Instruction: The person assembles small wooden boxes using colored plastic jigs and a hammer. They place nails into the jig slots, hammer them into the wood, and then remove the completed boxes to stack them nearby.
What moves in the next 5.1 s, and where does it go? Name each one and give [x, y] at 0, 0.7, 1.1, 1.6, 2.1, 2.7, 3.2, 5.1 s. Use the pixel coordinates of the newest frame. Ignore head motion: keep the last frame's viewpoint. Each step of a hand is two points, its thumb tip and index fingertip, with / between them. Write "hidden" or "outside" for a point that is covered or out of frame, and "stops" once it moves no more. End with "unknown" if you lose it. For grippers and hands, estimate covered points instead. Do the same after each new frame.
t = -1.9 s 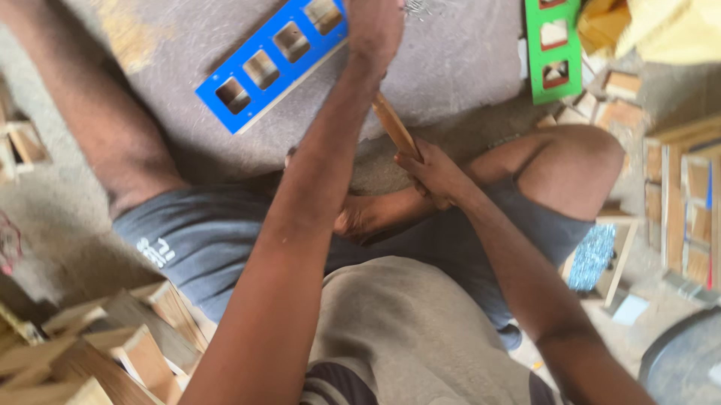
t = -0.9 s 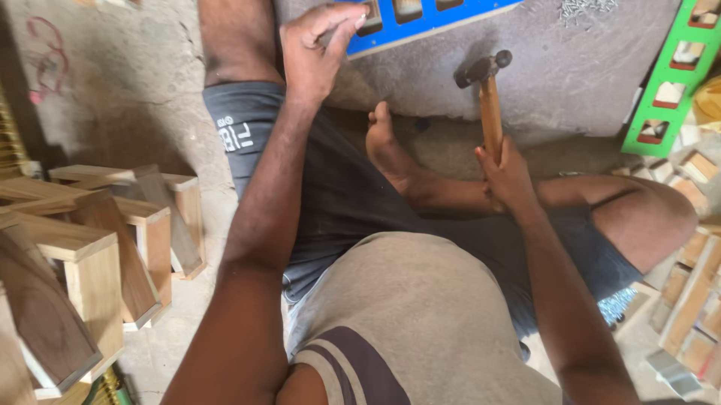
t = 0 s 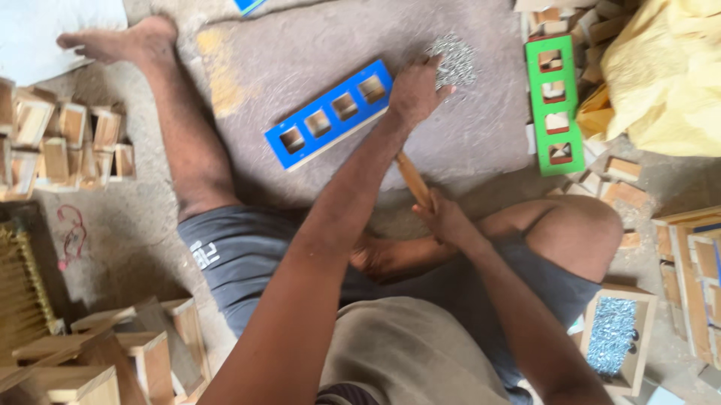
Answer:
wooden-handled hammer: [412, 180] [407, 181] [407, 177] [405, 179] [404, 189] [354, 173] [460, 239] [390, 215]
wooden box with blue top plate: [331, 114] [331, 114] [331, 114] [331, 114] [331, 114] [313, 148] [311, 153] hidden
left hand: [454, 88]/[441, 52] [436, 71]/[435, 71] [443, 71]/[442, 71] [291, 143]/[298, 141] [307, 149]/[303, 145] [314, 154]/[309, 150] [309, 163]/[295, 162] [282, 165]/[274, 140]
right hand: [415, 207]/[429, 208] [410, 207]/[419, 205] [410, 206]/[422, 205] [413, 209]/[424, 203] [407, 216]/[420, 215] [361, 197]/[366, 182] [370, 218]/[369, 194] outside

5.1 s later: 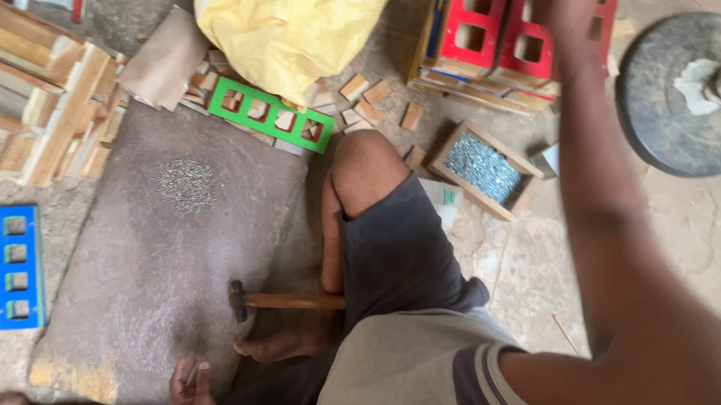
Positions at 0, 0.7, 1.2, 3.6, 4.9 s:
left hand: [203, 357]/[178, 351] [202, 345]/[179, 337] [182, 342]/[162, 336] [243, 264]/[186, 268] [244, 267]/[185, 266]
right hand: [522, 7]/outside [245, 270]/[226, 250] [5, 162]/[5, 133] [201, 227]/[203, 212] [210, 206]/[204, 185]

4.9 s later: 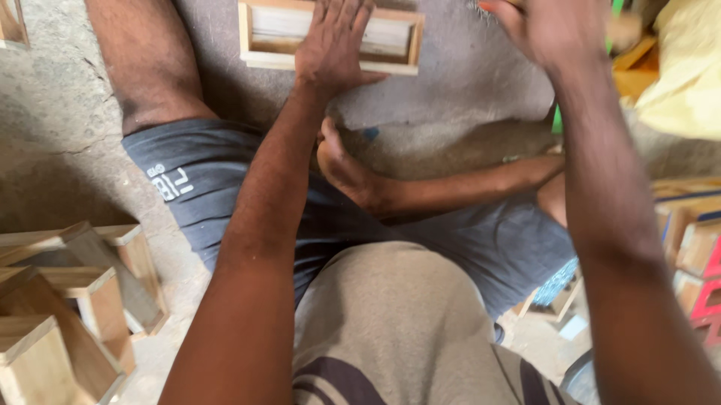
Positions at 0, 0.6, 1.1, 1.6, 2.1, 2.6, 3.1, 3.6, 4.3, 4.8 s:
green four-slot plate: [614, 17] [614, 17] [596, 59] [515, 63] [334, 46] [334, 46] [334, 31] [382, 58] [306, 10] [397, 59]
small green plate fragment: hidden hidden hidden hidden hidden hidden hidden hidden [515, 37] [424, 46]
left hand: [386, 77]/outside [375, 83]/[348, 7] [370, 80]/[342, 3] [298, 34]/outside [272, 78]/[273, 14] [259, 76]/[241, 30] [257, 43]/[229, 19] [253, 45]/[269, 31] [238, 29]/[252, 22] [359, 94]/[362, 66]
right hand: [488, 22]/[513, 3] [548, 92]/[562, 88] [546, 82]/[581, 72] [483, 124]/[499, 73] [397, 82]/[391, 18] [402, 77]/[415, 42] [412, 52]/[429, 34] [459, 87]/[439, 90] [520, 62]/[492, 53] [434, 83]/[416, 69]

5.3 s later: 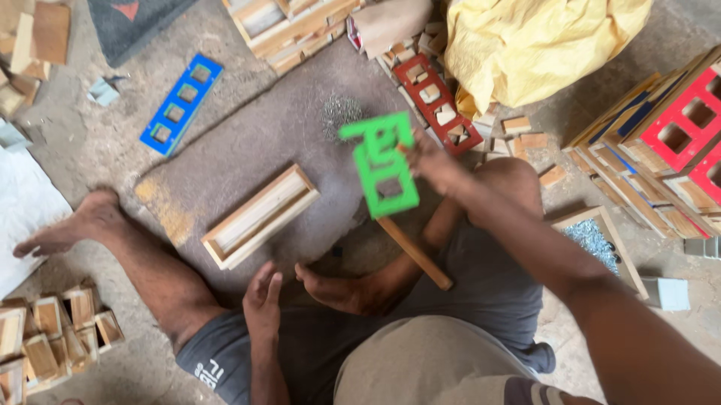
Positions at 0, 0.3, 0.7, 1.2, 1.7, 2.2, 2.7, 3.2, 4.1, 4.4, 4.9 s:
red four-slot plate: [437, 104] [437, 104] [434, 96] [396, 135] [266, 211] [264, 213] [264, 216] [265, 216] [273, 219] [277, 219] [267, 213]
left hand: [278, 275]/[270, 262] [270, 273]/[262, 260] [244, 269]/[241, 261] [224, 272]/[222, 260] [232, 247]/[226, 236] [235, 261]/[221, 244] [239, 268]/[222, 252] [238, 266]/[217, 254] [234, 260]/[231, 259] [231, 257]/[232, 259] [225, 252]/[229, 255]

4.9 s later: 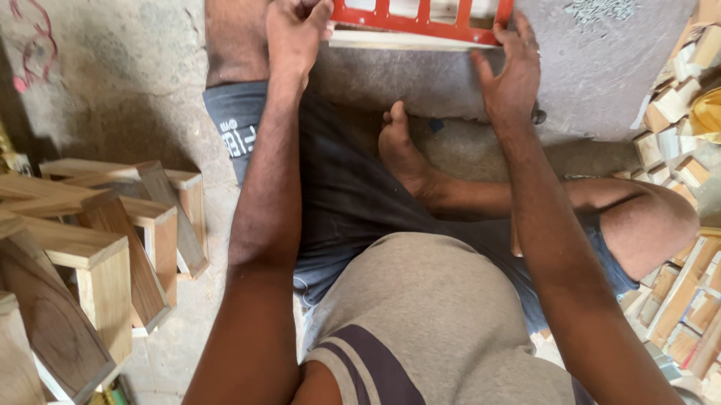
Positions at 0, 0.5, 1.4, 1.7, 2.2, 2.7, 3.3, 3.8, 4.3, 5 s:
red four-slot plate: [422, 11] [440, 121] [470, 122] [445, 142] [413, 7] [418, 7] [427, 6] [426, 21] [401, 24] [399, 34]
left hand: [327, 4]/[327, 12] [387, 80]/[394, 72] [361, 97]/[357, 86] [394, 84]/[403, 69] [336, 17]/outside [333, 36]/[334, 14] [462, 151]/[476, 135] [331, 34]/[336, 31] [320, 38]/[321, 12] [327, 42]/[309, 22]
right hand: [475, 55]/[501, 23] [441, 110]/[458, 75] [477, 109]/[483, 107] [442, 121]/[461, 107] [488, 50]/[502, 28] [492, 49]/[499, 34] [501, 46]/[506, 32] [499, 49]/[503, 35] [482, 46]/[487, 36] [480, 48]/[490, 41]

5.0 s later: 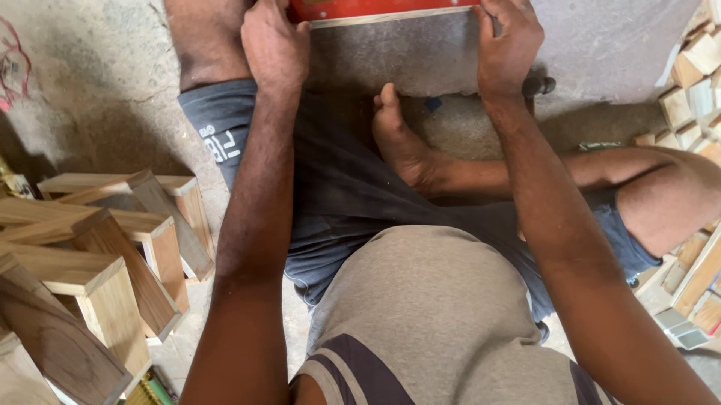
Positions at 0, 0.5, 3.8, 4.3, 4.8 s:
wooden-handled hammer: [519, 122] [519, 122] [481, 57] [545, 107] [497, 128]
open rectangular wooden box: [385, 10] hidden hidden hidden outside
red four-slot plate: [383, 3] outside hidden hidden outside
right hand: [476, 9]/[487, 0] [468, 12]/[471, 0] [474, 80]/[491, 68] [490, 95]/[492, 98] [489, 146]/[492, 155]

